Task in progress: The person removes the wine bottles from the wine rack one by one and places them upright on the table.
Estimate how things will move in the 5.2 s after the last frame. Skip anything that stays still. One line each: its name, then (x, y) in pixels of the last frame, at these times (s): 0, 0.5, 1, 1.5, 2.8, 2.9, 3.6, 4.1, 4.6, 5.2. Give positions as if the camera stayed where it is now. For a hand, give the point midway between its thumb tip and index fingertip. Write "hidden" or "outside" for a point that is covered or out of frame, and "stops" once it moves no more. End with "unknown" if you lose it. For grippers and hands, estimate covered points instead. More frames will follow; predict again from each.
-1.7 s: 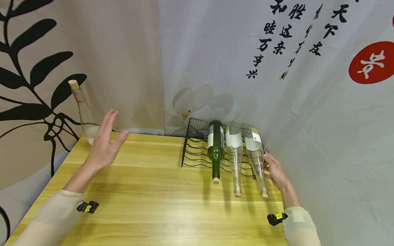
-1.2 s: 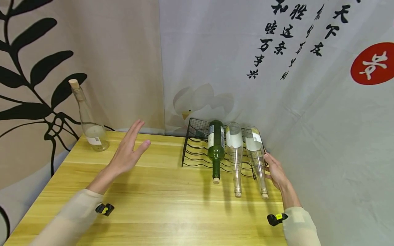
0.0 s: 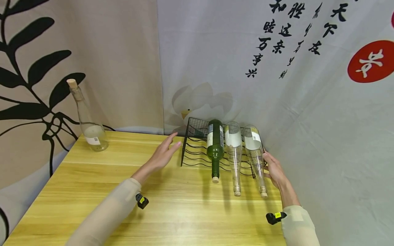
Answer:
right hand: (260, 151) (260, 151) (260, 152) (259, 151) (260, 152) (259, 152) (266, 151) (268, 148) (254, 145) (228, 153)

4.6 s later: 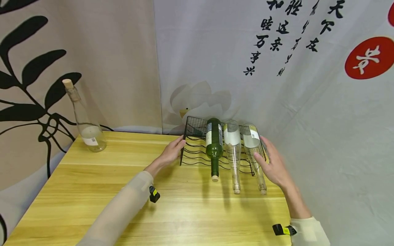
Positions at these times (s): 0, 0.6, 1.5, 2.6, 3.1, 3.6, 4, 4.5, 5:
right hand: (253, 144) (227, 152) (212, 166) (209, 172) (208, 171) (209, 170) (210, 170) stops

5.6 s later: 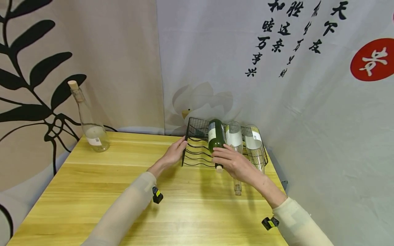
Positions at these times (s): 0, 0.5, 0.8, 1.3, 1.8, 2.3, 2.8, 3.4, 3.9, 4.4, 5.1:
green glass wine bottle: (217, 140) (218, 137) (218, 135) (218, 134) (218, 133) (220, 131) (223, 130) (225, 131) (223, 137) (217, 151) (208, 169)
right hand: (214, 162) (216, 154) (218, 149) (220, 144) (218, 138) (219, 134) (224, 132) (230, 129) (231, 131) (225, 138) (210, 150)

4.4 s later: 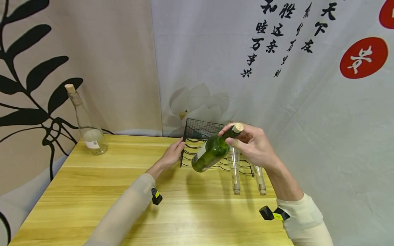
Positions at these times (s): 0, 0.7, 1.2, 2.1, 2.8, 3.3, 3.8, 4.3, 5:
green glass wine bottle: (212, 151) (204, 170) (201, 176) (197, 183) stops
right hand: (220, 138) (206, 151) (199, 159) (194, 164) (194, 163) (193, 162) (193, 160) (193, 159) (200, 156)

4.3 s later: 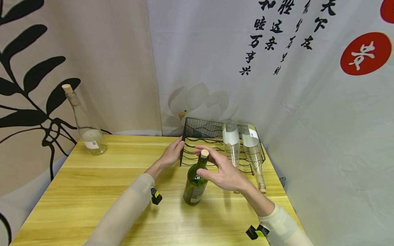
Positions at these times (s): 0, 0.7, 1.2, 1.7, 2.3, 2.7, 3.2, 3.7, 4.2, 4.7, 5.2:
right hand: (192, 158) (198, 156) (211, 153) (228, 147) (247, 140) (256, 137) (262, 138) (261, 144) (259, 147) stops

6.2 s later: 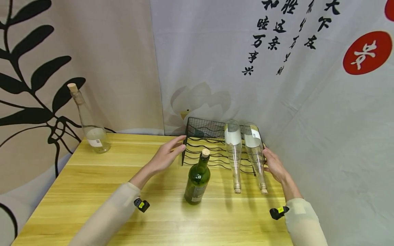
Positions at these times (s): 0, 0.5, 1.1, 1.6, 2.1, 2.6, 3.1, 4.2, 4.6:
green glass wine bottle: (198, 181) (198, 181) (198, 181) (198, 182) (198, 182) (198, 181) (194, 180) (163, 164) (150, 156)
left hand: (182, 140) (191, 149) (202, 158) (203, 160) (204, 161) (204, 162) (198, 158) (161, 137) (148, 129)

